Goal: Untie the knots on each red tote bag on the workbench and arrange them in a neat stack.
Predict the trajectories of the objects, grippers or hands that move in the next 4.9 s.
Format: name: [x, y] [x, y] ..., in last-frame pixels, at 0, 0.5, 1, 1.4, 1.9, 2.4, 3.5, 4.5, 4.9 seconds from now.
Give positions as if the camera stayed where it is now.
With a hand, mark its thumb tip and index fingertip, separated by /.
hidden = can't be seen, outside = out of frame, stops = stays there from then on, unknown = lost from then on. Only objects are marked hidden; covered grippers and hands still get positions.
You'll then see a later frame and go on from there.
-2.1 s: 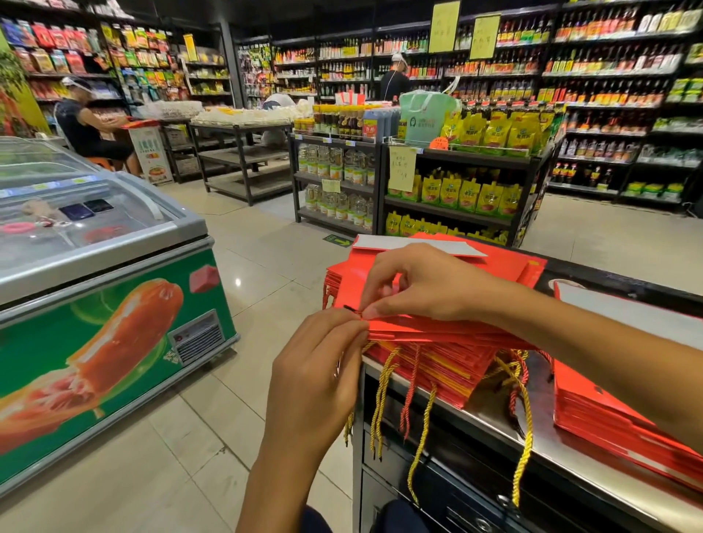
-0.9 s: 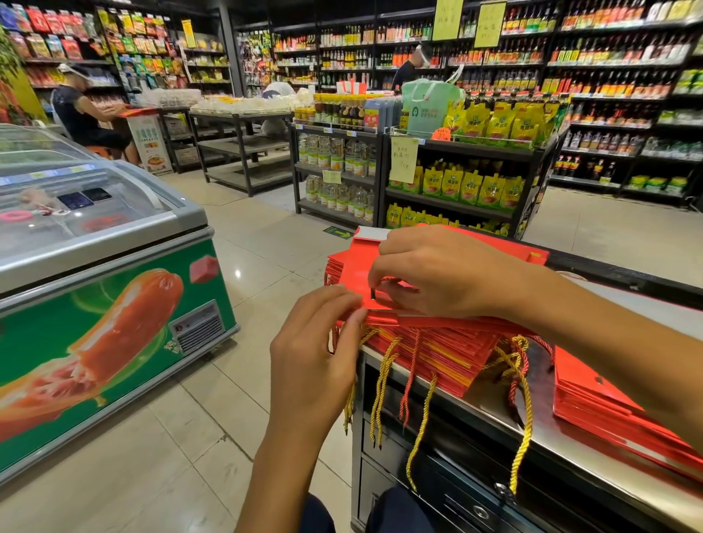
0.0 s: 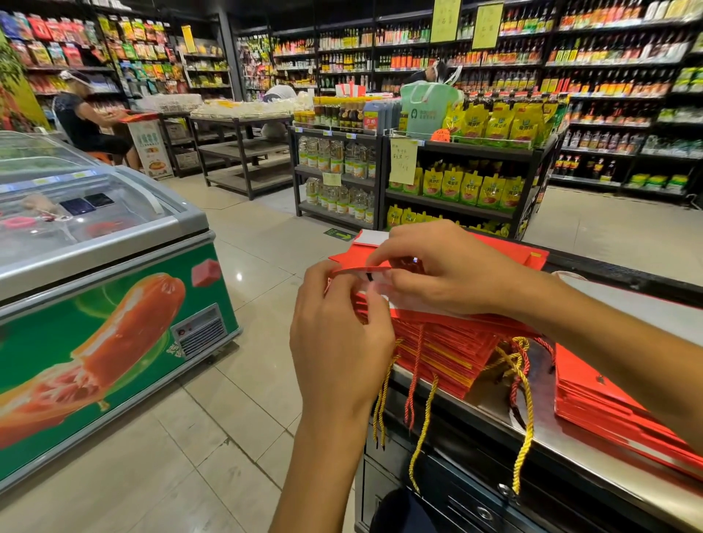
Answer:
red paper tote bag with cord handles: [434, 280] [435, 286] [437, 286] [434, 291] [429, 278] [475, 272] [651, 364] stops
red paper tote bag with cord handles: hidden hidden hidden hidden hidden hidden [442, 262] [442, 262] [431, 278]
left hand: [373, 282]/[371, 278] [369, 288]/[373, 291] [347, 274]/[334, 275] [353, 294]/[350, 283] [329, 237]/[330, 255] [396, 245]/[390, 229] [620, 364]/[582, 348] [358, 283]/[361, 269] [348, 315]/[357, 294]
right hand: [379, 272]/[367, 271] [386, 265]/[368, 267] [392, 279]/[389, 281] [383, 262]/[383, 265] [478, 246]/[511, 267] [507, 245]/[543, 274] [630, 363]/[659, 347] [419, 318]/[418, 310] [451, 275]/[434, 260]

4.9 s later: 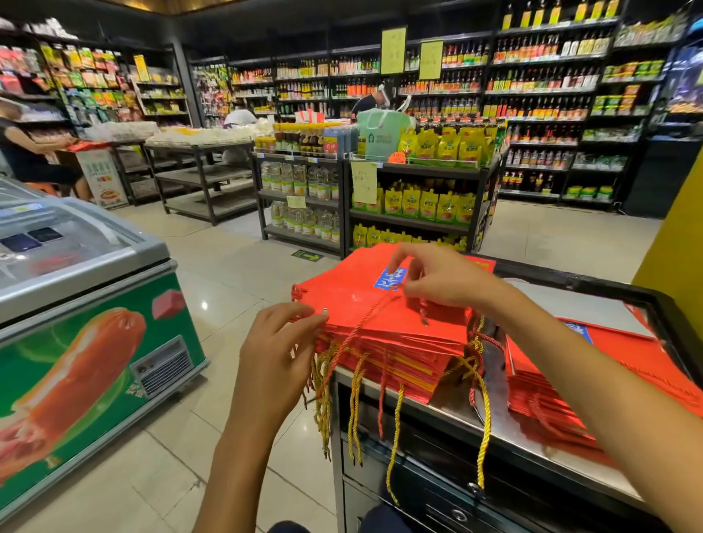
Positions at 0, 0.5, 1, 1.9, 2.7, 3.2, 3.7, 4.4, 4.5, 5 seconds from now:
left hand: [314, 333]/[321, 312] [318, 342]/[323, 325] [315, 329]/[312, 314] [313, 327]/[311, 314] [307, 302]/[304, 293] [321, 298]/[313, 292] [322, 301]/[323, 296] [305, 308]/[309, 306] [301, 308]/[303, 303] [355, 307]/[333, 294]
right hand: [407, 289]/[391, 276] [398, 285]/[378, 261] [359, 304]/[359, 301] [327, 295]/[331, 300] [333, 311]/[319, 299] [322, 302]/[316, 301] [331, 295]/[321, 294] [339, 280]/[338, 284] [334, 288]/[335, 293] [365, 297]/[365, 284]

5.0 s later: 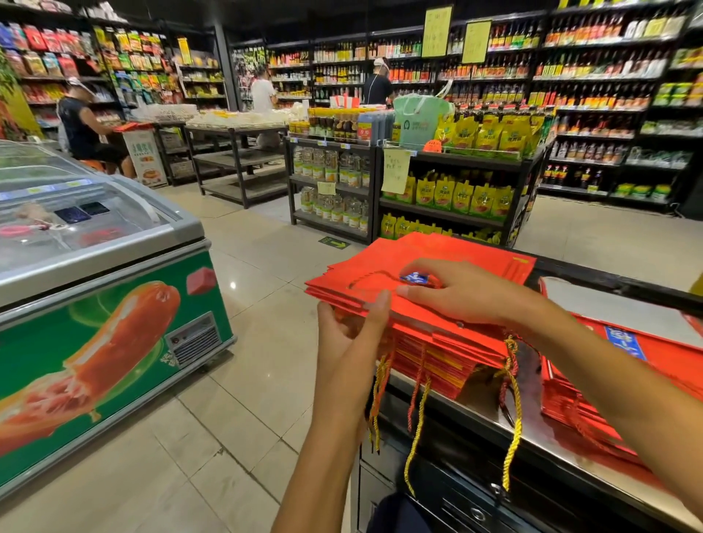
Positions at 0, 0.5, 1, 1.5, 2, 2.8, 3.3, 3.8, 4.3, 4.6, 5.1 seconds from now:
red paper tote bag with cord handles: [423, 286] [465, 168] [425, 287] [433, 298] [437, 299] [433, 298] [428, 290] [424, 289] [426, 292] [425, 296] [423, 298]
left hand: [389, 294]/[366, 280] [427, 220]/[441, 144] [442, 324]/[426, 309] [381, 344]/[383, 327] [378, 344]/[380, 331] [368, 339]/[369, 334] [354, 296]/[348, 288] [364, 293]/[359, 286] [361, 296]/[365, 293] [364, 294]/[366, 292] [335, 270]/[315, 278]
right hand: [398, 286]/[398, 272] [508, 132]/[486, 142] [423, 289]/[410, 282] [387, 296]/[389, 292] [373, 311]/[357, 292] [392, 314]/[381, 316] [378, 304]/[356, 279] [371, 295]/[339, 256] [382, 284]/[347, 238] [377, 280]/[347, 251] [380, 288]/[376, 288]

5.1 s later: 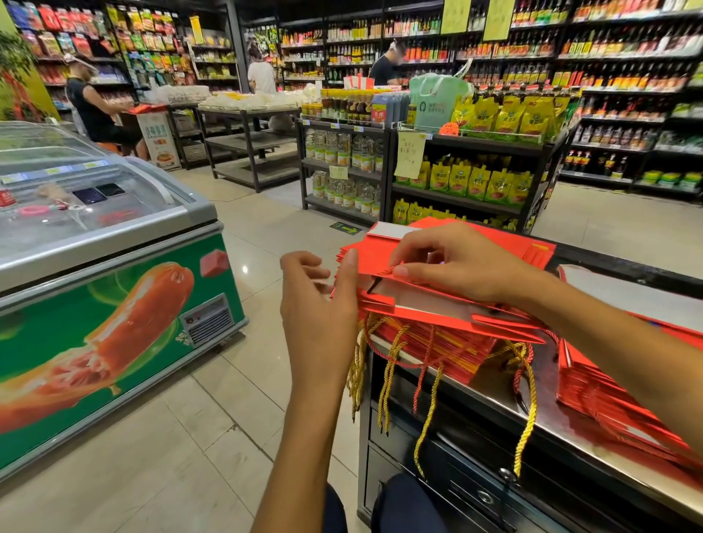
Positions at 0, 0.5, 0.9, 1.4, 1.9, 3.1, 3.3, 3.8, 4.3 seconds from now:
red paper tote bag with cord handles: [442, 280] [446, 289] [440, 277] [516, 264] [659, 346] stops
red paper tote bag with cord handles: hidden hidden hidden hidden [462, 254] [462, 254] [462, 254] [448, 274] [444, 284]
left hand: [351, 250]/[330, 258] [359, 293]/[354, 281] [363, 236]/[356, 257] [457, 239]/[446, 224] [596, 322]/[571, 315] [427, 256]/[433, 234] [382, 267]/[388, 262] [379, 304]/[384, 287] [371, 320]/[369, 300]
right hand: [395, 270]/[391, 271] [406, 256]/[401, 250] [500, 255]/[530, 285] [587, 237]/[595, 261] outside [486, 287]/[471, 259] [446, 316]/[426, 291] [459, 273]/[442, 243] [447, 281]/[416, 256]

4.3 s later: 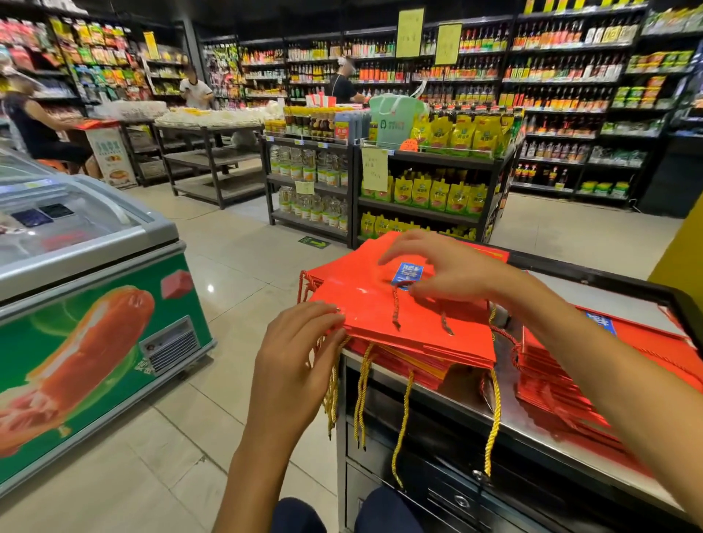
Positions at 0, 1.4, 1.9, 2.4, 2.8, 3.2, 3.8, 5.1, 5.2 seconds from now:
red paper tote bag with cord handles: [409, 295] [409, 297] [411, 296] [409, 289] [408, 287] [410, 291] [409, 301] [412, 239] [394, 274]
left hand: [340, 334]/[338, 314] [325, 320]/[320, 307] [321, 317]/[320, 304] [326, 297]/[319, 290] [335, 294]/[339, 290] [337, 297]/[340, 294] [313, 298]/[311, 295] [394, 268]/[425, 210] [408, 308]/[425, 287]
right hand: [412, 291]/[381, 269] [347, 299]/[341, 299] [346, 295]/[330, 287] [342, 302]/[313, 271] [347, 289]/[301, 253] [344, 286]/[318, 267] [352, 280]/[351, 287] [449, 178]/[438, 181] [426, 234]/[417, 237]

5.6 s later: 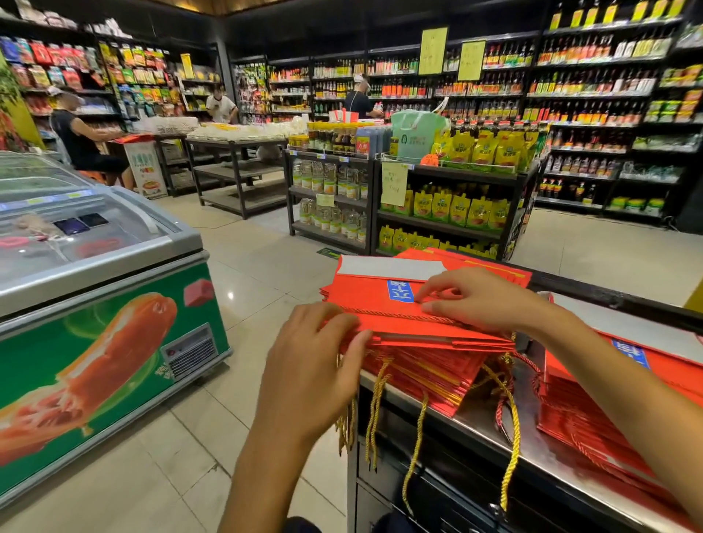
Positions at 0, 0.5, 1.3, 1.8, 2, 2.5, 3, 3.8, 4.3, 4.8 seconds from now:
red paper tote bag with cord handles: [409, 302] [413, 312] [410, 318] [408, 313] [408, 312] [405, 307] [405, 307] [408, 307] [412, 318] [414, 325]
left hand: [364, 332]/[358, 321] [355, 364]/[354, 354] [353, 366]/[354, 360] [352, 358]/[354, 348] [345, 353]/[352, 344] [335, 320]/[342, 309] [336, 322]/[338, 314] [355, 323]/[361, 327] [321, 310]/[307, 319] [335, 337]/[327, 325]
right hand: [422, 304]/[413, 299] [389, 321]/[386, 319] [358, 332]/[360, 328] [366, 330]/[359, 333] [367, 328]/[354, 334] [361, 322]/[345, 307] [356, 313]/[338, 296] [372, 300]/[339, 288] [381, 323]/[376, 320] [380, 296]/[381, 290]

